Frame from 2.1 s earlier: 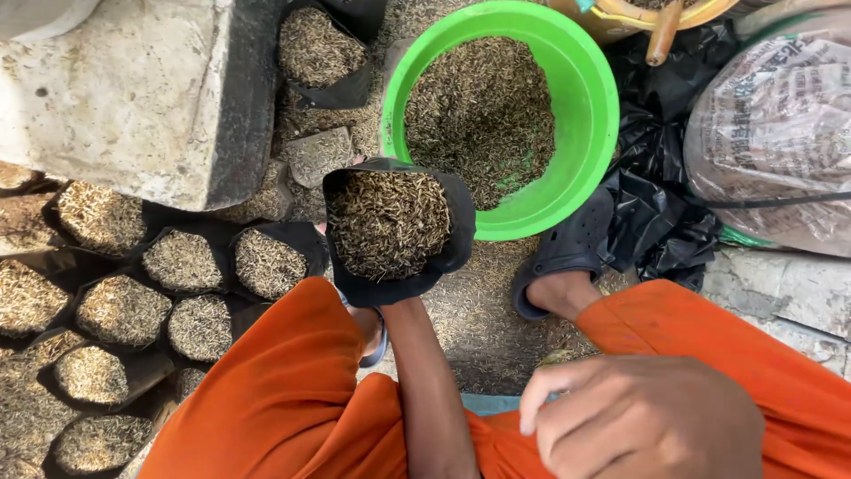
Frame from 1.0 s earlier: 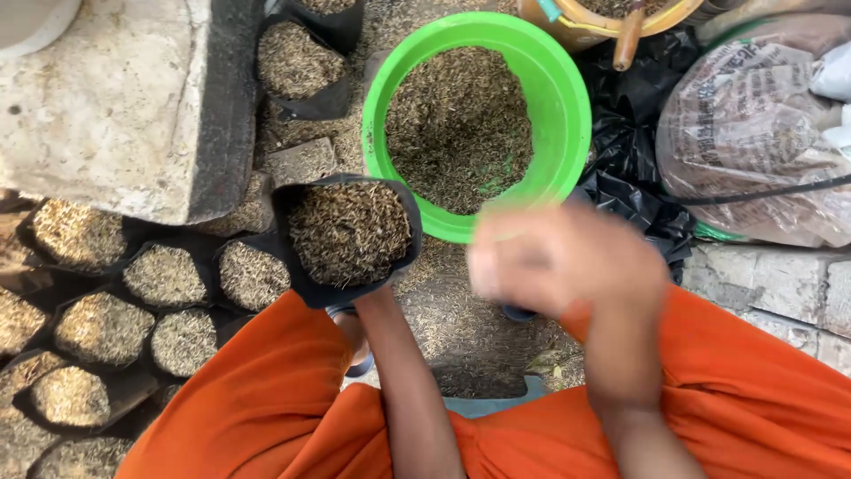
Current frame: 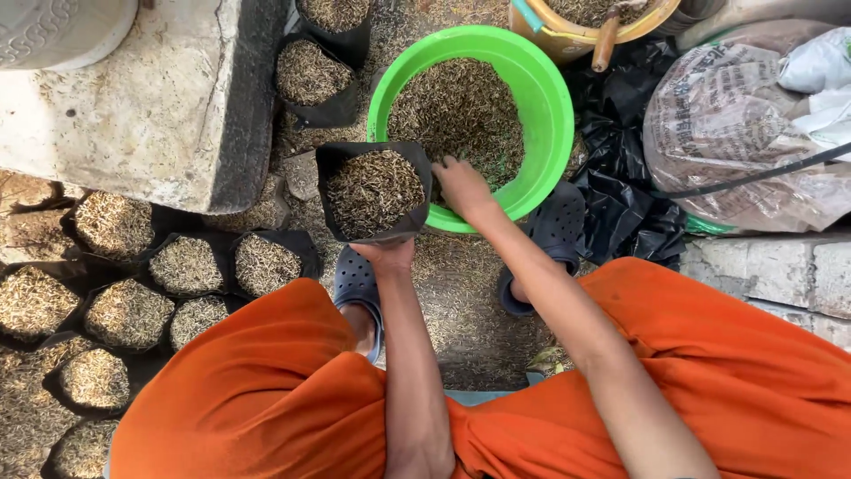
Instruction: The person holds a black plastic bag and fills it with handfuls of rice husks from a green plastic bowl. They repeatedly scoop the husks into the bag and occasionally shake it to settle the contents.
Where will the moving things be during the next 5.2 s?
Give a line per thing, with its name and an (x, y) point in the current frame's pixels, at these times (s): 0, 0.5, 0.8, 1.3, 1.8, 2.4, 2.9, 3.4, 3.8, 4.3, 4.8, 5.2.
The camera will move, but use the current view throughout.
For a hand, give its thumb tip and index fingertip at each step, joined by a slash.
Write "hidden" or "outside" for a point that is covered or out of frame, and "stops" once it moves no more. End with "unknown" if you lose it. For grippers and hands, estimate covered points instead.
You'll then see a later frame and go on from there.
black plastic planting bag of rice husks: (374, 193) (404, 183) (401, 183) (366, 188) (397, 179) (398, 183) (388, 178) (404, 183) (400, 183) (400, 180) stops
left hand: (334, 239)/(368, 191) (348, 210)/(370, 179) (345, 210)/(366, 181) (339, 226)/(375, 201) (346, 215)/(370, 186) (335, 212)/(364, 178) (328, 210)/(362, 174) (337, 210)/(366, 173) (343, 208)/(372, 178) (341, 209)/(360, 193) (335, 213)/(358, 181) (337, 209)/(353, 191)
right hand: (448, 190)/(434, 166) (454, 152)/(448, 110) (424, 153)/(411, 120) (433, 196)/(414, 158) (484, 159)/(473, 132) (447, 106)/(436, 99) (471, 188)/(469, 177) (473, 166)/(469, 149) (405, 171)/(394, 152) (463, 133)/(456, 118) (443, 203)/(441, 198) (449, 198)/(442, 191)

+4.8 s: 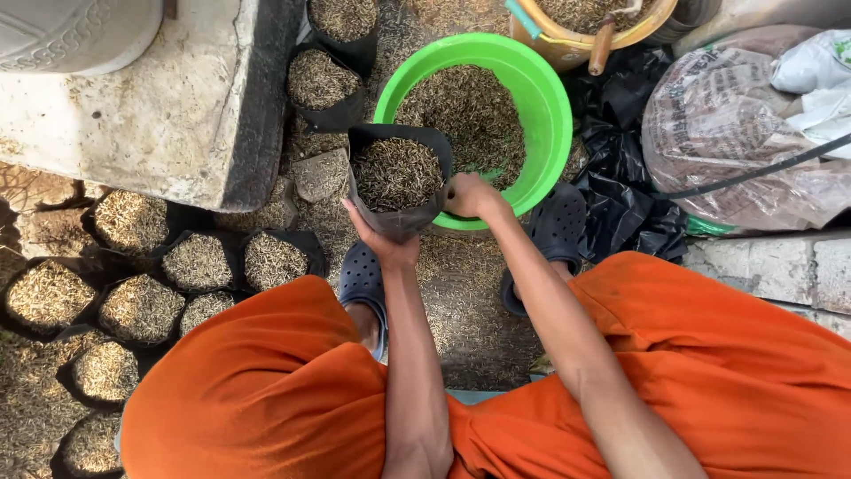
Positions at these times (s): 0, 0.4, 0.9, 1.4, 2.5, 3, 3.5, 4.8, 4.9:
black plastic planting bag of rice husks: (399, 180) (400, 176) (414, 177) (401, 181) (377, 185) (403, 175) stops
left hand: (343, 209)/(365, 181) (344, 206)/(360, 191) (356, 199)/(374, 177) (345, 206)/(371, 175) (341, 223)/(376, 203) (346, 207)/(366, 187) (348, 207)/(372, 180) (359, 203)/(381, 185) (359, 205)/(378, 185)
right hand: (447, 204)/(444, 200) (452, 200)/(446, 193) (444, 123)/(441, 95) (413, 154)/(392, 134) (440, 202)/(438, 190) (460, 125)/(460, 90) (399, 175)/(378, 165) (447, 147)/(435, 121) (425, 158)/(403, 133)

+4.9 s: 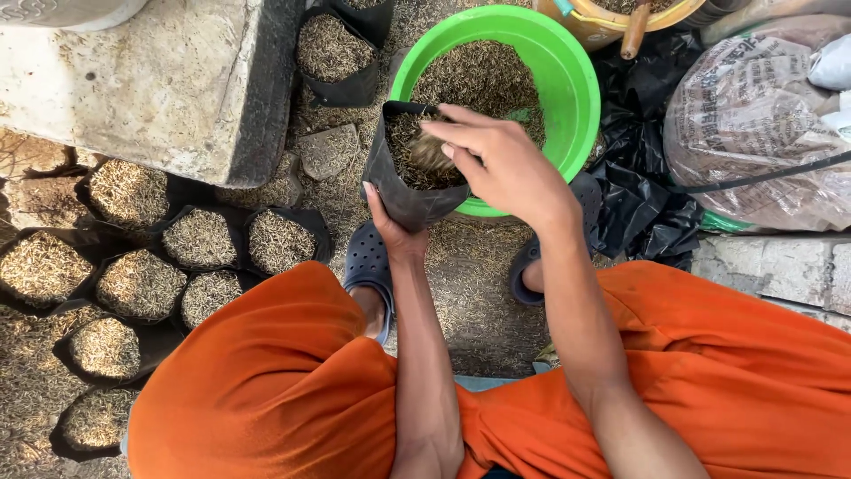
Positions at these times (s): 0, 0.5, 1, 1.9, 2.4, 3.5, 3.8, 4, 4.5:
right hand: (445, 147)/(422, 118) (482, 174)/(495, 168) (470, 173)/(463, 160) (483, 87)/(474, 75) (437, 162)/(439, 134) (454, 136)/(455, 79) (431, 155)/(404, 131) (497, 94)/(477, 75) (453, 190)/(452, 188)

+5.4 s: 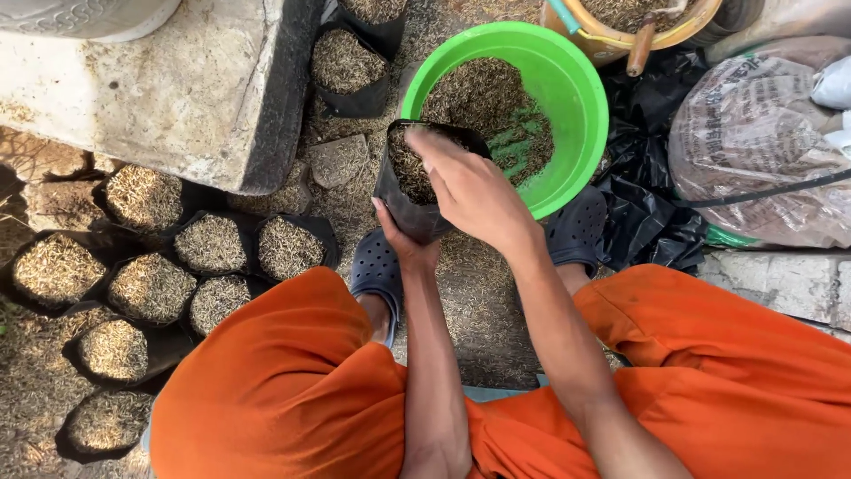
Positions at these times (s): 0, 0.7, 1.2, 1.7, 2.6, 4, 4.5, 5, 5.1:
right hand: (429, 163)/(407, 129) (481, 205)/(461, 200) (450, 159)/(438, 162) (505, 136)/(496, 119) (447, 186)/(444, 160) (504, 135)/(497, 109) (520, 181)/(519, 172) (483, 181)/(482, 179) (508, 161)/(499, 149)

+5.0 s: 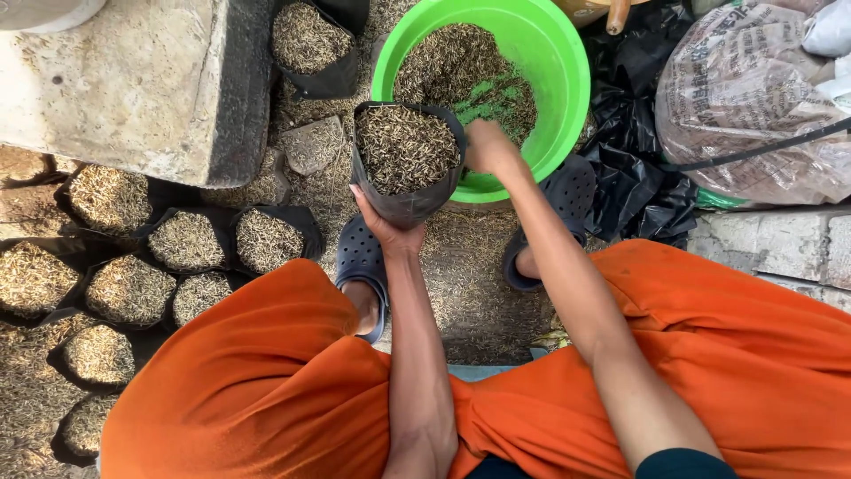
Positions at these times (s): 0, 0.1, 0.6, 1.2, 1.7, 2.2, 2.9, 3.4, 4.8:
black plastic planting bag of rice husks: (407, 160) (408, 158) (411, 154) (451, 56) (473, 103) (470, 96) (457, 97) (458, 98) (341, 157)
left hand: (353, 194)/(369, 172) (353, 194)/(369, 172) (356, 188)/(375, 169) (362, 103)/(386, 81) (429, 90)/(419, 100) (433, 96)/(432, 106) (421, 98)/(417, 114) (418, 108)/(415, 115) (322, 200)/(352, 158)
right hand: (466, 154)/(465, 151) (489, 130)/(479, 118) (431, 123)/(427, 76) (489, 3)/(527, 28) (497, 61)/(514, 80) (511, 95)/(523, 111) (506, 83)/(517, 101) (492, 80)/(507, 96) (468, 168)/(435, 161)

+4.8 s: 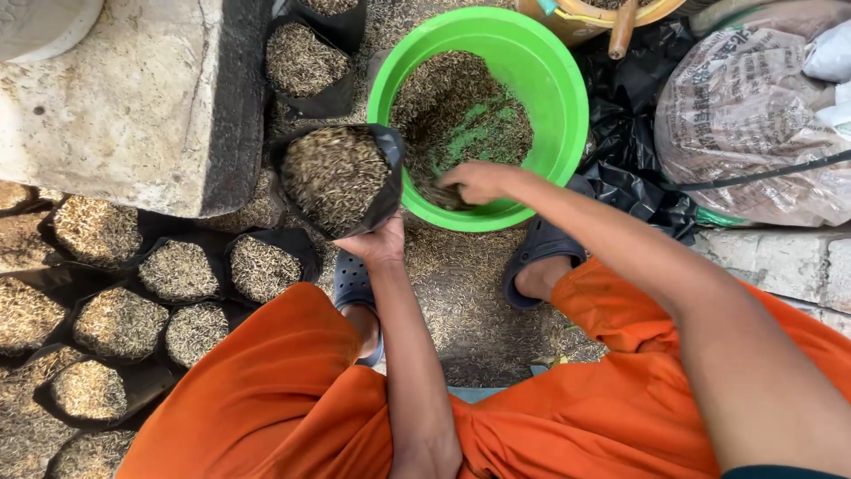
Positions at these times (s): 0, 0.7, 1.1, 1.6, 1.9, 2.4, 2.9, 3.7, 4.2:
black plastic planting bag of rice husks: (338, 181) (365, 163) (360, 170) (363, 166) (357, 174) (363, 167) (378, 154) (372, 148) (378, 161)
left hand: (319, 225)/(349, 181) (312, 218)/(336, 172) (312, 221)/(335, 174) (312, 218)/(337, 169) (309, 226)/(329, 180) (313, 222)/(333, 176) (325, 213)/(341, 184) (319, 205)/(337, 170) (320, 214)/(345, 169)
right hand: (467, 188)/(433, 181) (483, 150)/(473, 139) (356, 149)/(344, 111) (433, 103)/(432, 116) (445, 175)/(416, 132) (466, 187)/(485, 166) (467, 131)/(457, 120) (469, 63)/(444, 62) (454, 180)/(442, 174)

